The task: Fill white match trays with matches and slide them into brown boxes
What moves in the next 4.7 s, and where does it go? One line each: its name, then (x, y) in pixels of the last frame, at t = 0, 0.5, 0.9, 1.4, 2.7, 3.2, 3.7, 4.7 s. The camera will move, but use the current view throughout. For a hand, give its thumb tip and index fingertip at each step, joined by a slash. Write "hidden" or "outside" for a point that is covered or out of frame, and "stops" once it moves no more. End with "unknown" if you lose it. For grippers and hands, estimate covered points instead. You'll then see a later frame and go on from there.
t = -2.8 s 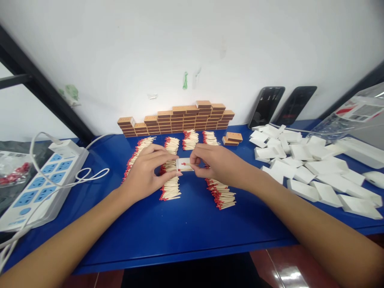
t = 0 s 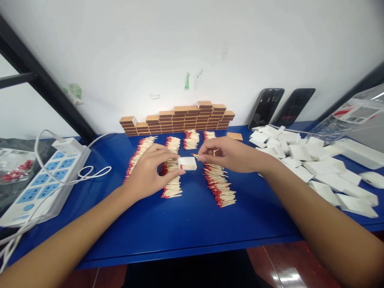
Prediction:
few red-tipped matches: (197, 156) (188, 161) (187, 164) (187, 163) hidden hidden hidden hidden
right hand: (199, 159)/(203, 163) (193, 164)/(194, 167) (191, 165)/(194, 168) (192, 163)/(193, 165) (219, 173)/(224, 174) (221, 173)/(227, 173) unknown

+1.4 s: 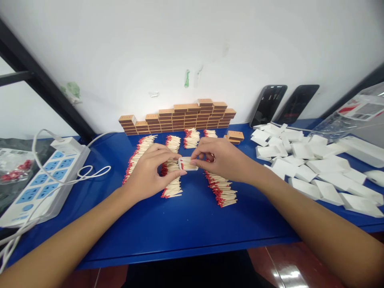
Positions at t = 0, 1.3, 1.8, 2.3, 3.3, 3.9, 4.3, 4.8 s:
right hand: (192, 162)/(193, 164) (219, 173)/(224, 173) (221, 172)/(227, 172) unknown

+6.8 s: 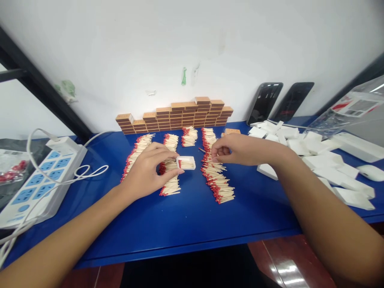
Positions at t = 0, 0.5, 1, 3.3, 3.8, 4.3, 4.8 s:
right hand: (216, 162)/(219, 165) (221, 170)/(225, 169) (223, 170)/(224, 169) (228, 169)/(231, 170) (221, 173)/(229, 172) (223, 167)/(229, 168) (221, 165)/(223, 166)

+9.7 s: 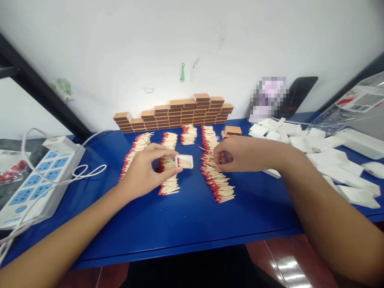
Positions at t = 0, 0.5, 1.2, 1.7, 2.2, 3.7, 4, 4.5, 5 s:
few red-tipped matches: hidden hidden hidden (205, 161) (198, 157) (187, 161) (187, 161) hidden hidden
right hand: (220, 169)/(222, 169) (218, 173)/(224, 174) (219, 167)/(221, 169) (210, 163)/(215, 164) (206, 159)/(210, 161) (195, 162)/(194, 162) (194, 163)/(192, 164) (207, 156)/(208, 157) (217, 172)/(221, 173)

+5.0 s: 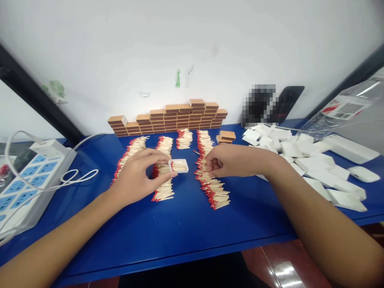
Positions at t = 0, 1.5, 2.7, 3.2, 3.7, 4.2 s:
few red-tipped matches: hidden (196, 169) (188, 155) (179, 165) hidden hidden
right hand: (212, 177)/(215, 178) (204, 173)/(209, 175) (192, 158)/(194, 159) (183, 169)/(182, 167) (206, 166)/(214, 166) (218, 178)/(225, 178)

